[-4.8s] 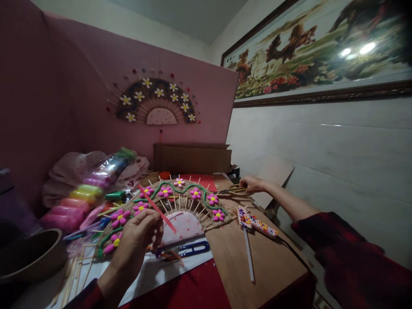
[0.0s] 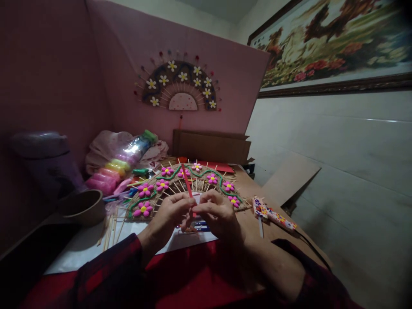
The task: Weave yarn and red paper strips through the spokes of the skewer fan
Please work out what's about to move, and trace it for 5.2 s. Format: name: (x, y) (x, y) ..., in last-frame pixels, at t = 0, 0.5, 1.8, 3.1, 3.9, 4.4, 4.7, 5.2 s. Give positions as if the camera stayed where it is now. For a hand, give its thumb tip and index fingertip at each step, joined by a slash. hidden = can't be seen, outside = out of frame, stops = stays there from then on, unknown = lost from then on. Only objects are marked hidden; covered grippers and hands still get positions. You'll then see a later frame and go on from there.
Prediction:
red paper strip: (189, 190) (186, 188) (202, 190) (205, 224) (204, 227) (201, 237) (205, 241) (208, 242)
left hand: (194, 201)/(191, 210) (195, 198)/(191, 208) (205, 208)/(199, 214) (191, 195)/(188, 202) (190, 193)/(187, 196) (195, 198)/(193, 201) (180, 185)/(180, 187) (153, 174)/(155, 170)
right hand: (199, 209)/(193, 213) (195, 211)/(194, 214) (201, 198)/(200, 195) (194, 203)/(195, 223) (192, 208)/(194, 227) (193, 205)/(196, 214) (192, 208)/(199, 217) (195, 212)/(200, 221)

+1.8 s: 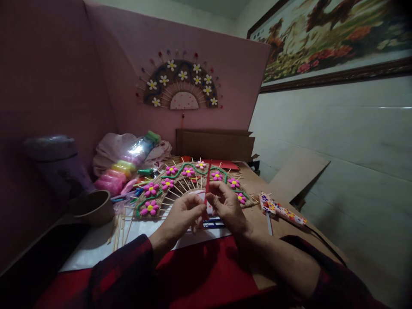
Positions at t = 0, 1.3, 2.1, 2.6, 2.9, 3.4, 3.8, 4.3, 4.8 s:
red paper strip: (207, 186) (212, 220) (211, 223) (209, 233) (212, 238) (215, 239) (216, 237) (223, 241) (219, 237)
left hand: (211, 204)/(205, 211) (196, 192)/(194, 199) (195, 189)/(192, 193) (200, 194)/(199, 197) (185, 182)/(185, 185) (158, 174)/(159, 169) (162, 167)/(162, 164) (159, 165)/(159, 163) (165, 170)/(162, 168)
right hand: (206, 195)/(206, 192) (200, 199)/(202, 220) (197, 204)/(201, 224) (198, 201)/(202, 211) (198, 204)/(205, 214) (200, 210)/(206, 218) (202, 206)/(208, 215) stops

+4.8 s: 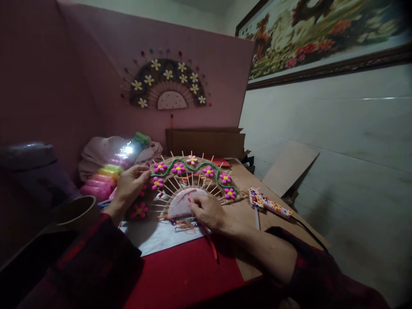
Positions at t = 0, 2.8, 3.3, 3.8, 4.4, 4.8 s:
red paper strip: (207, 234) (197, 213) (198, 214) (199, 214) (196, 215) (193, 209)
left hand: (153, 172)/(150, 170) (179, 188)/(180, 196) unknown
right hand: (193, 204)/(196, 212) (220, 144)/(221, 154) unknown

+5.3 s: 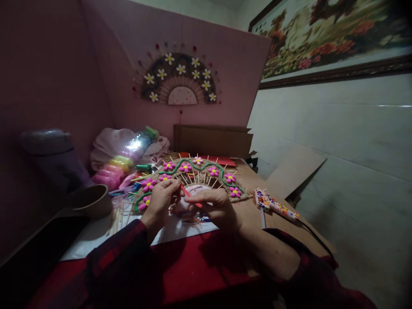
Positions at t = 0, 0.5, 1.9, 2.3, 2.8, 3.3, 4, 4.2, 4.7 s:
red paper strip: (192, 197) (200, 169) (198, 186) (200, 182) (196, 188) (200, 171) (205, 171) (211, 168) (223, 169)
left hand: (183, 180)/(181, 189) (202, 198)/(204, 191) (194, 193)/(201, 193) (195, 194)/(201, 196) (186, 183)/(190, 183) (193, 190)/(201, 192) (195, 190)/(197, 193) (194, 188)/(195, 190) (200, 191)/(199, 194)
right hand: (192, 206)/(183, 202) (204, 188)/(194, 180) (199, 187)/(198, 188) (207, 186)/(207, 192) (196, 189)/(202, 200) (202, 180)/(199, 191) (195, 187)/(199, 195) (198, 184)/(202, 193) (201, 184)/(205, 191)

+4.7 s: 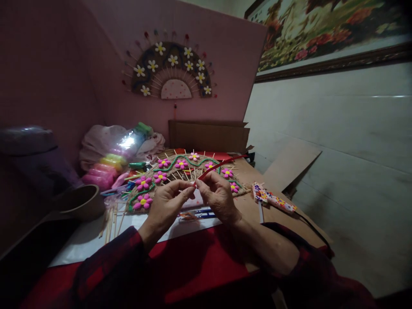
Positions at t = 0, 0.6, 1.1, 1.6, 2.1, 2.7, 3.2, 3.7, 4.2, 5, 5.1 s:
red paper strip: (219, 165) (203, 185) (216, 217) (226, 175) (225, 174) (225, 174) (225, 175) (222, 186) (224, 174) stops
right hand: (196, 181)/(201, 188) (193, 187)/(192, 189) (193, 193)/(189, 192) (194, 186)/(195, 188) stops

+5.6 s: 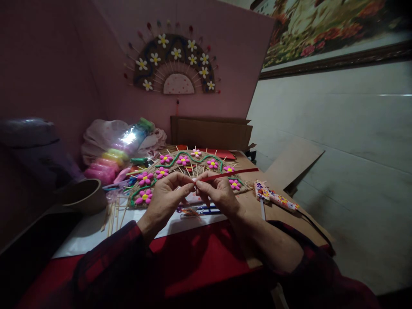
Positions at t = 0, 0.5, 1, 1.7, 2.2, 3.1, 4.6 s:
red paper strip: (227, 174) (209, 189) (221, 213) (215, 213) (220, 213) (222, 202) (217, 208)
left hand: (196, 184)/(194, 186) (197, 185)/(194, 187) (189, 187)/(191, 189) (189, 189)/(198, 181) (194, 184)/(195, 187) (191, 185)/(193, 187) (189, 187)/(190, 188)
right hand: (197, 182)/(197, 185) (196, 186)/(192, 187) (196, 190)/(190, 191) (197, 188)/(193, 186) (198, 187)/(193, 186) (198, 187)/(194, 186) (195, 189)/(189, 187)

